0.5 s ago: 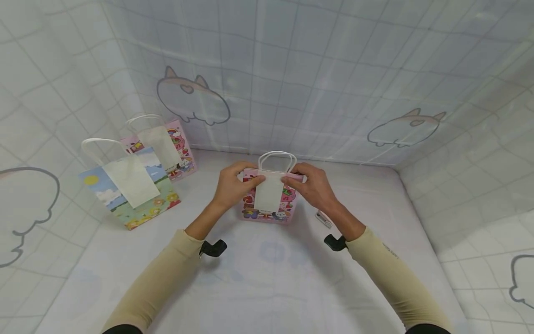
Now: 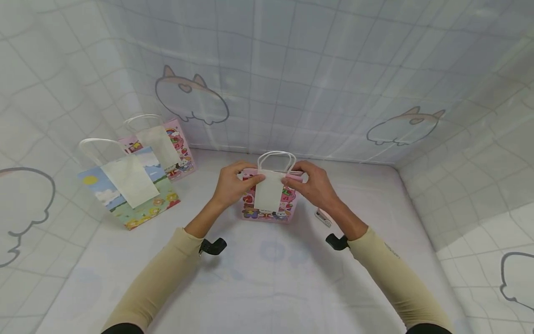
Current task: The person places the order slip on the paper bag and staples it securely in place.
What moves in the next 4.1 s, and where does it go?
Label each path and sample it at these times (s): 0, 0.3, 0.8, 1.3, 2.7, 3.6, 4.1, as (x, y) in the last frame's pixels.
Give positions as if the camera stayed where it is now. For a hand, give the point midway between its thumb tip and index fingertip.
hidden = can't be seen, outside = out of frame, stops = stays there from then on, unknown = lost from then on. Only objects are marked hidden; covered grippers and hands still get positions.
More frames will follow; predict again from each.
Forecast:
small pink stapler: (323, 217) (323, 217) (325, 217) (325, 216) (329, 191) (320, 163) (309, 154)
right hand: (279, 176) (295, 183) (319, 209) (320, 216) (319, 193) (311, 164) (298, 156)

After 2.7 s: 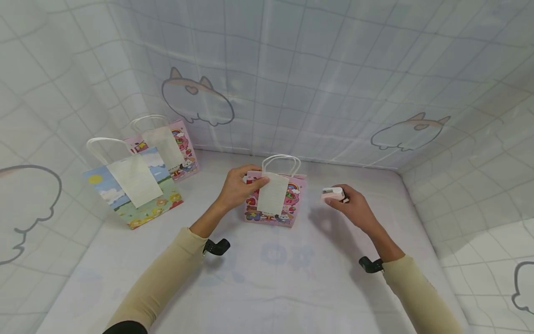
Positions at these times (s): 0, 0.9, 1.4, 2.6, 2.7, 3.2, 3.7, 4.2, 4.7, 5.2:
small pink stapler: (333, 194) (325, 166) (314, 157) (292, 161) (291, 162) (288, 167) (286, 170) stops
right hand: (323, 196) (315, 167) (303, 159) (281, 165) (280, 166) (277, 168) (275, 170) stops

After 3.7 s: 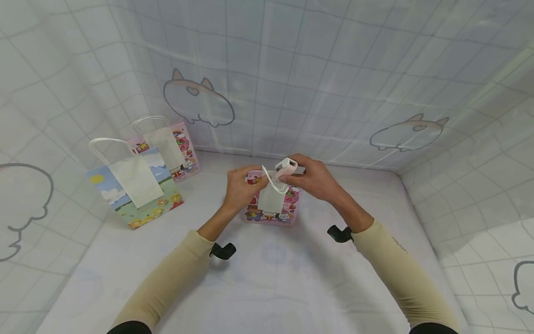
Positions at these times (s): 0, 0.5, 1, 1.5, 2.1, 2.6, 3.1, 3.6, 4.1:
left hand: (258, 174) (258, 174) (260, 175) (260, 175) (260, 181) (260, 180) (262, 177) (268, 174) (269, 175)

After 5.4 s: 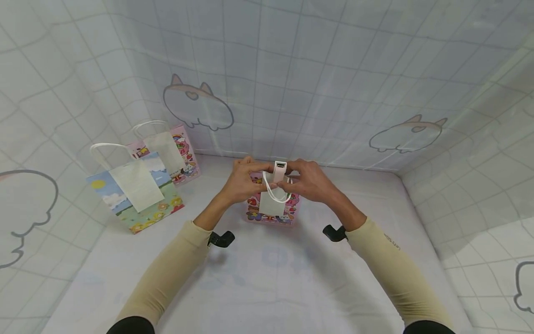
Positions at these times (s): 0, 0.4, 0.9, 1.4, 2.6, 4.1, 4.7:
pink cartoon paper bag: (273, 199) (272, 199) (272, 199) (271, 199) (272, 199) (268, 197) (257, 194)
white order slip: (273, 198) (272, 199) (272, 199) (271, 200) (272, 199) (269, 194) (257, 189)
small pink stapler: (279, 172) (279, 172) (279, 172) (278, 173) (279, 172) (298, 157) (312, 164)
left hand: (268, 178) (268, 179) (268, 179) (268, 180) (267, 179) (253, 177) (239, 172)
right hand: (271, 180) (272, 181) (271, 182) (271, 181) (272, 182) (289, 155) (308, 163)

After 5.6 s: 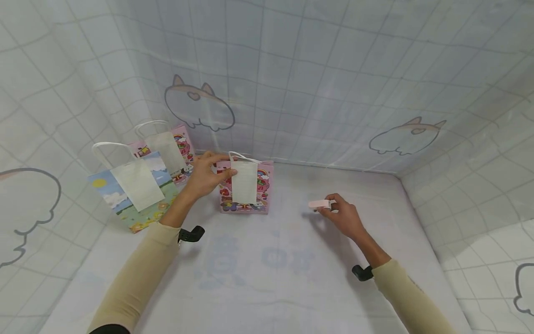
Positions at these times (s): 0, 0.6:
small pink stapler: (320, 205) (313, 216)

